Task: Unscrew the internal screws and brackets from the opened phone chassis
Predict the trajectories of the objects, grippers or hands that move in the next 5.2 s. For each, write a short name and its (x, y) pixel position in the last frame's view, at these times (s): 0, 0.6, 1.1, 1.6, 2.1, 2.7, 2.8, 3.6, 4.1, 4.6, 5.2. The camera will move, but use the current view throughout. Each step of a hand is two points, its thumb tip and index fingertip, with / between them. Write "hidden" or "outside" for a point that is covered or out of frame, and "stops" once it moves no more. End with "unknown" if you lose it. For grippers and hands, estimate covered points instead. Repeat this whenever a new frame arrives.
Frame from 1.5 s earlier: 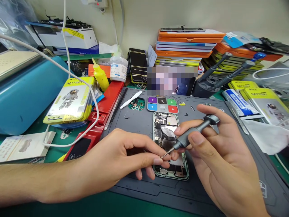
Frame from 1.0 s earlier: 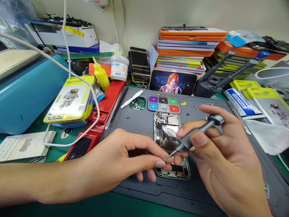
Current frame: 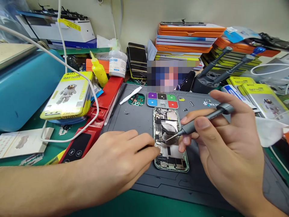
gray precision screwdriver: (199, 122) (195, 128) (188, 132) (186, 131) (186, 134) (182, 137) stops
left hand: (152, 154)/(157, 153) (146, 151)/(157, 147) (145, 148)/(157, 147) (145, 150)/(157, 147) (146, 151)/(157, 148) (144, 152)/(156, 150) (144, 152)/(156, 150) (145, 152)/(157, 146) (146, 151)/(158, 145) (143, 152)/(156, 148) (144, 154)/(156, 148)
right hand: (197, 116)/(215, 95) (185, 129)/(212, 100) (174, 134)/(190, 106) (172, 134)/(185, 105) (173, 139)/(186, 112) (173, 142)/(180, 110) (178, 142)/(183, 108) (187, 139)/(187, 106) (195, 141)/(187, 110) (191, 143)/(186, 109) (190, 141)/(187, 109)

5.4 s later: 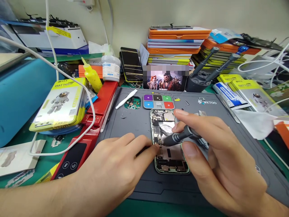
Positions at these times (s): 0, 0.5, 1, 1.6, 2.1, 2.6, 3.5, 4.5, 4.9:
gray precision screwdriver: (179, 137) (179, 137) (236, 147) (197, 131) (193, 128) (193, 128) (186, 130) (183, 132) (183, 134)
left hand: (142, 155)/(156, 149) (153, 142)/(149, 167) (157, 139)/(141, 161) (163, 155)/(168, 164) (163, 158)/(171, 162) (161, 157)/(175, 158) (165, 161)/(176, 163) (163, 165)/(175, 168) (165, 170)/(181, 173)
right hand: (186, 141)/(179, 110) (175, 145)/(176, 113) (194, 145)/(226, 108) (195, 131)/(211, 99) (197, 128)/(207, 98) (197, 125)/(207, 96) (192, 127)/(196, 97) (189, 127)/(189, 97) (189, 127)/(187, 99)

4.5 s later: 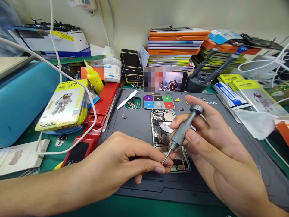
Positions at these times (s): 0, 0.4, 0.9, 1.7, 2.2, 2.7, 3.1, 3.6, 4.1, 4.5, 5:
gray precision screwdriver: (182, 131) (182, 133) (178, 134) (176, 132) (174, 132) (167, 135) (169, 138) (168, 142) (175, 133) (172, 147) (187, 131)
left hand: (163, 164)/(175, 166) (165, 167)/(180, 171) (165, 172)/(180, 176) (153, 181)/(142, 193) (153, 181)/(143, 192) (155, 182)/(145, 192) (156, 184)/(145, 192) (159, 185)/(145, 194) (122, 121)/(121, 117) (124, 119)/(119, 122) (144, 145)/(142, 146)
right hand: (187, 126)/(188, 97) (188, 126)/(186, 99) (184, 127)/(176, 102) (169, 145)/(177, 116) (166, 144)/(173, 113) (182, 147)/(174, 114) (187, 144)/(172, 117) (186, 146)/(173, 124) (186, 136)/(175, 109) (170, 154)/(167, 131) (184, 136)/(202, 97)

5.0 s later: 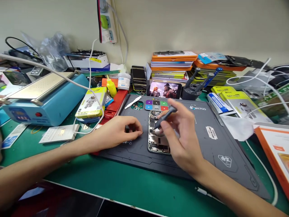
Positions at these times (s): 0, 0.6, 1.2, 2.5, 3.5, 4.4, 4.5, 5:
gray precision screwdriver: (163, 118) (168, 115) (168, 115) (168, 113) (169, 116) (171, 112) (171, 112) (169, 113)
left hand: (141, 132)/(140, 133) (150, 140)/(148, 141) (153, 140)/(149, 142) (123, 109)/(124, 110) (147, 119)/(144, 124) (147, 112)/(143, 119) (145, 109)/(143, 118) (134, 101)/(135, 107)
right hand: (164, 123)/(169, 99) (168, 120)/(176, 97) (170, 118)/(176, 98) (168, 119)/(177, 96) (170, 121)/(177, 98) (169, 112)/(179, 97) (168, 112)/(178, 98) (166, 115)/(175, 99)

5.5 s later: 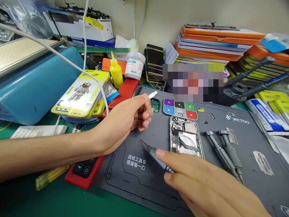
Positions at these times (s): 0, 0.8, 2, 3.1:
gray precision screwdriver: (162, 162) (227, 139) (214, 142) (248, 177)
left hand: (150, 98)/(145, 110) (178, 144)/(180, 149) (178, 154)/(180, 159) (170, 168)/(181, 174)
right hand: (179, 187)/(160, 178) (247, 134)/(246, 109) (223, 143)/(226, 117) (212, 172)/(268, 147)

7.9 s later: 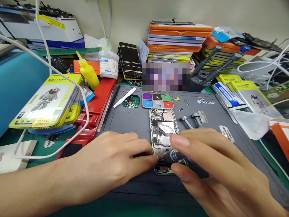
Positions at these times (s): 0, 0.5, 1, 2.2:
right hand: (182, 156)/(168, 141) (184, 155)/(165, 140) (182, 154)/(163, 141) (173, 160)/(176, 130)

